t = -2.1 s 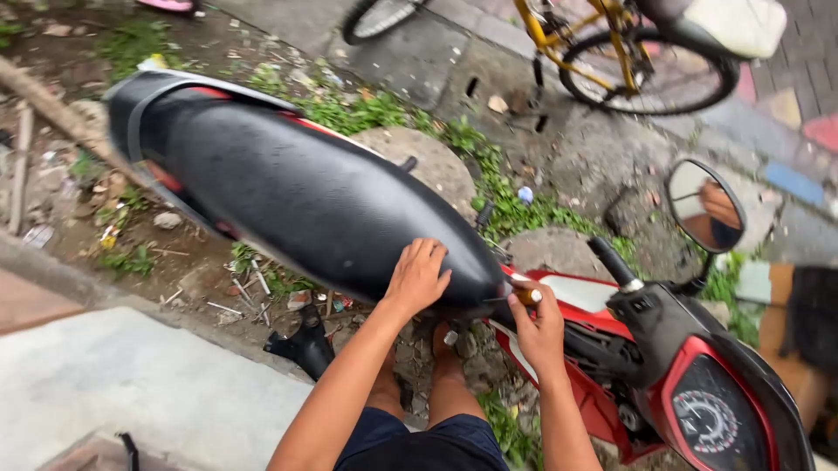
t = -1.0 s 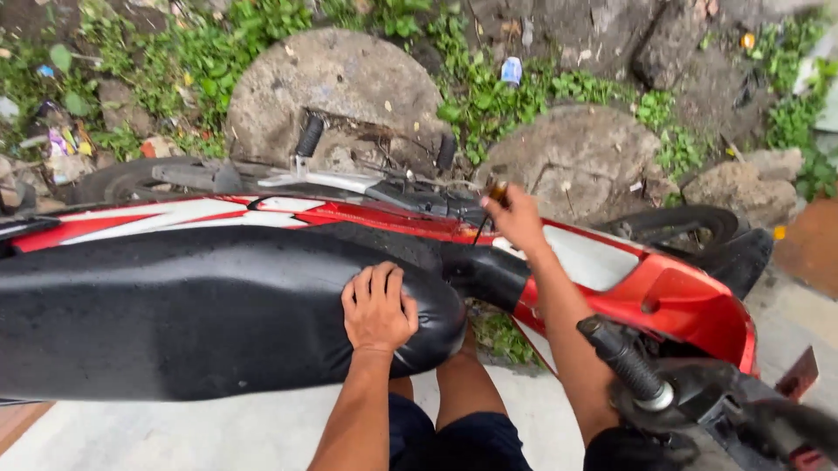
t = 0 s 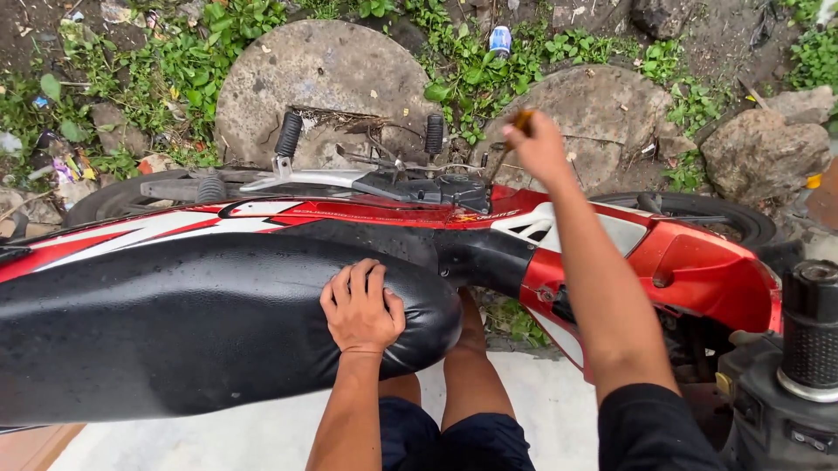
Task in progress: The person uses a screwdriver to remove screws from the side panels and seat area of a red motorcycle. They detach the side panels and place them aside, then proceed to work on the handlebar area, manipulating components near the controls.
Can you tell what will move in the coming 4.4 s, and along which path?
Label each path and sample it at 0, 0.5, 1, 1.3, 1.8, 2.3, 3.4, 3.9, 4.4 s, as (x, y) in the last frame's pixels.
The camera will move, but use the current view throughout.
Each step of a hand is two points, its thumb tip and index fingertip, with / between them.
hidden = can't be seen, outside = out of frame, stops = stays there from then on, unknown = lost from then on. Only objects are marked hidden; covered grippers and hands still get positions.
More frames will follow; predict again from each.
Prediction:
screwdriver with amber handle: (508, 145) (469, 183) (540, 186) (557, 196) (558, 200) (558, 201) (559, 195) (557, 177) (562, 198)
left hand: (385, 290)/(383, 270) (382, 291)/(381, 272) (384, 291)/(382, 271) (385, 291)/(383, 272) (385, 290)/(385, 272) (385, 291)/(384, 272) (474, 240)/(458, 238) (546, 180)/(540, 171) (541, 195)/(539, 174)
right hand: (495, 129)/(505, 124) (469, 166)/(473, 157) (541, 165)/(546, 157) (559, 171)/(564, 166) (561, 175)/(565, 170) (561, 177)/(565, 171) (559, 174)/(579, 169) (559, 179)/(578, 175) (573, 169)/(577, 172)

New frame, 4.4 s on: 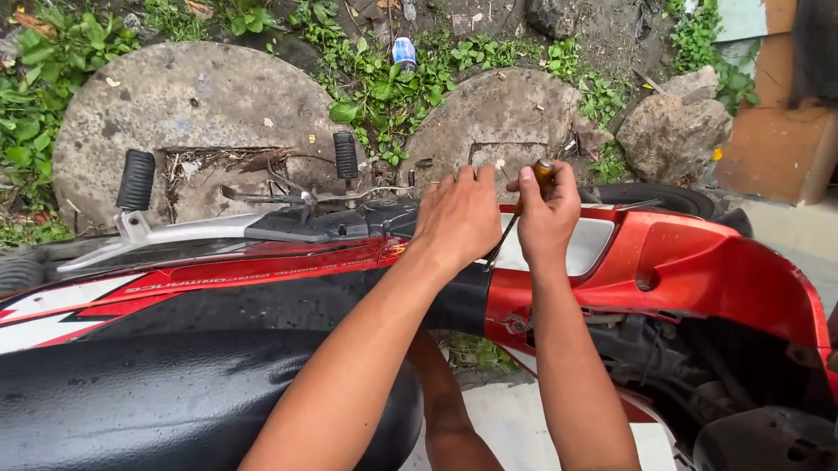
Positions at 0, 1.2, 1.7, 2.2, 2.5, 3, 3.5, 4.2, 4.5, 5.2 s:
screwdriver with amber handle: (520, 207) (497, 208) (496, 210) (496, 217) (501, 217) (500, 215) (494, 216) (493, 214) stops
left hand: (495, 207)/(486, 182) (492, 191)/(490, 157) (494, 184)/(494, 145) (495, 188)/(503, 150) (496, 196)/(510, 149) (495, 198)/(508, 148) (489, 194)/(501, 147) stops
right hand: (526, 169)/(531, 172) (510, 161)/(522, 161) (509, 148)/(496, 156) (498, 168)/(488, 166) (496, 181)/(516, 171) (491, 183)/(512, 174) (484, 180)/(502, 170) (496, 185)/(502, 156) stops

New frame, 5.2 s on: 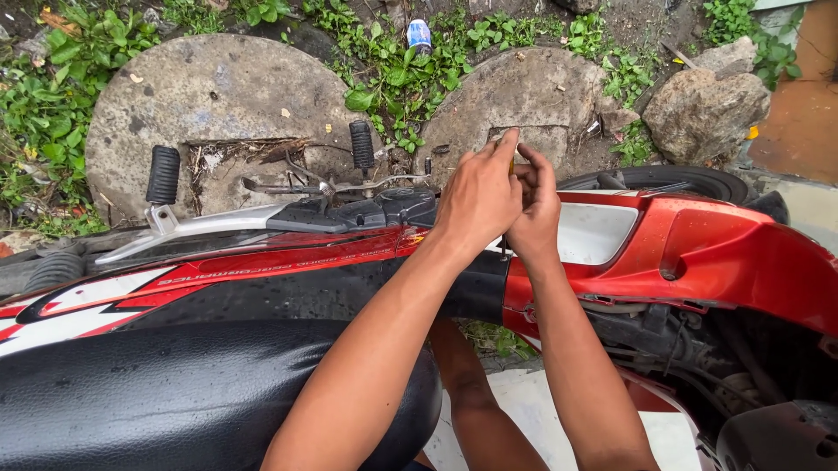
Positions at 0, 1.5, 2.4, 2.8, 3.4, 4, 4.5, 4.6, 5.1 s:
left hand: (512, 182)/(516, 131) (516, 201)/(513, 147) (523, 206)/(522, 146) (516, 196)/(521, 151) (517, 197)/(530, 151) (513, 194)/(526, 151) (519, 183)/(544, 164) (517, 183)/(539, 166) (520, 180)/(525, 161)
right hand: (513, 178)/(523, 147) (508, 195)/(515, 166) (511, 197)/(515, 184) (516, 193)/(526, 177) (518, 196)/(531, 168) (515, 199)/(527, 167) (514, 201)/(526, 181) (504, 201)/(527, 183) (521, 211)/(529, 176)

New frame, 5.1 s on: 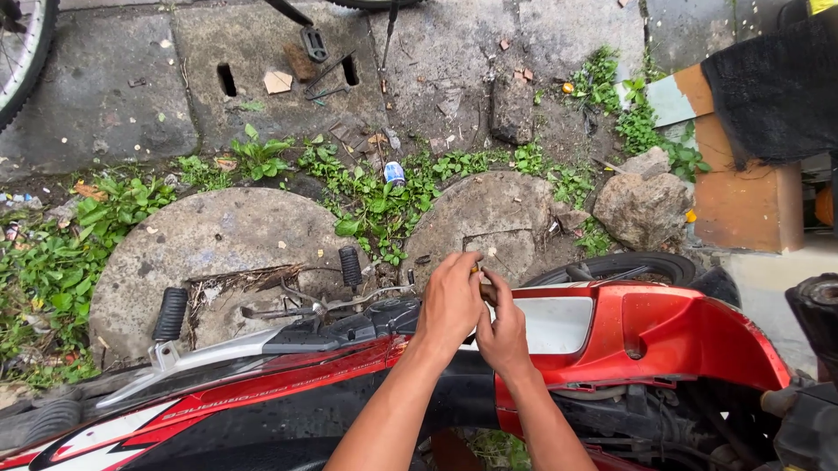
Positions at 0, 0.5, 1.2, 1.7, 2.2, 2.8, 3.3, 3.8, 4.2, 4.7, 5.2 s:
screwdriver with amber handle: (478, 288) (480, 283) (468, 273) (473, 259) (470, 259) hidden hidden hidden hidden hidden hidden
left hand: (479, 274)/(481, 259) (475, 272)/(481, 254) (463, 253)/(471, 244) (468, 250)/(473, 241) (467, 255)/(473, 247) stops
right hand: (486, 301)/(487, 270) (485, 296)/(482, 263) (487, 306)/(491, 282) (487, 348)/(492, 342) (486, 353)/(491, 338) (491, 351)/(490, 343) (489, 345)/(487, 341) (485, 341)/(480, 340) (486, 342)/(480, 341) (487, 340)/(479, 341) (480, 338)/(466, 347)

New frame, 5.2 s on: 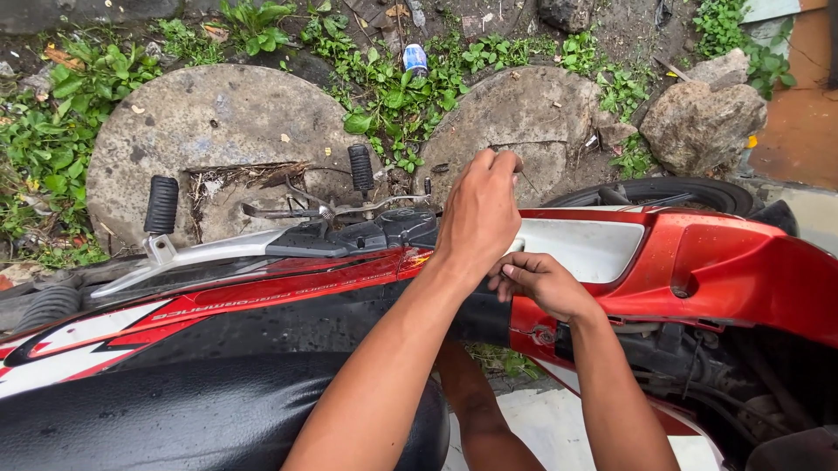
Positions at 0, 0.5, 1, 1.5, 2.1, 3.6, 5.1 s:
screwdriver with amber handle: hidden hidden (510, 326) outside outside outside outside
small metal screw: (505, 270) (502, 326) (518, 413) outside outside hidden hidden
left hand: (510, 182)/(516, 173) (500, 178)/(506, 171) (465, 225)/(495, 205) outside outside outside outside
right hand: (506, 268)/(489, 276) (501, 327)/(489, 319) (515, 411)/(518, 427) outside outside outside outside

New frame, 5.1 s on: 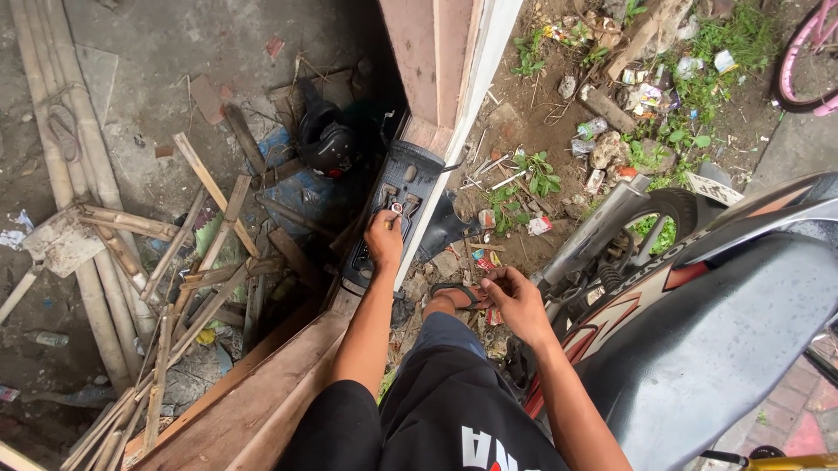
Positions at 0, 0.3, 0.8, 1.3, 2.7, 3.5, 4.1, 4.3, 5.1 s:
screwdriver with amber handle: (390, 230) (414, 236) (599, 348) outside outside outside outside outside outside
left hand: (401, 219)/(398, 217) (428, 212)/(424, 212) (646, 288)/(642, 308) outside outside outside stops
right hand: (486, 281)/(484, 282) (502, 285)/(504, 282) (586, 362)/(575, 362) outside outside outside outside outside (540, 457)/(553, 448)

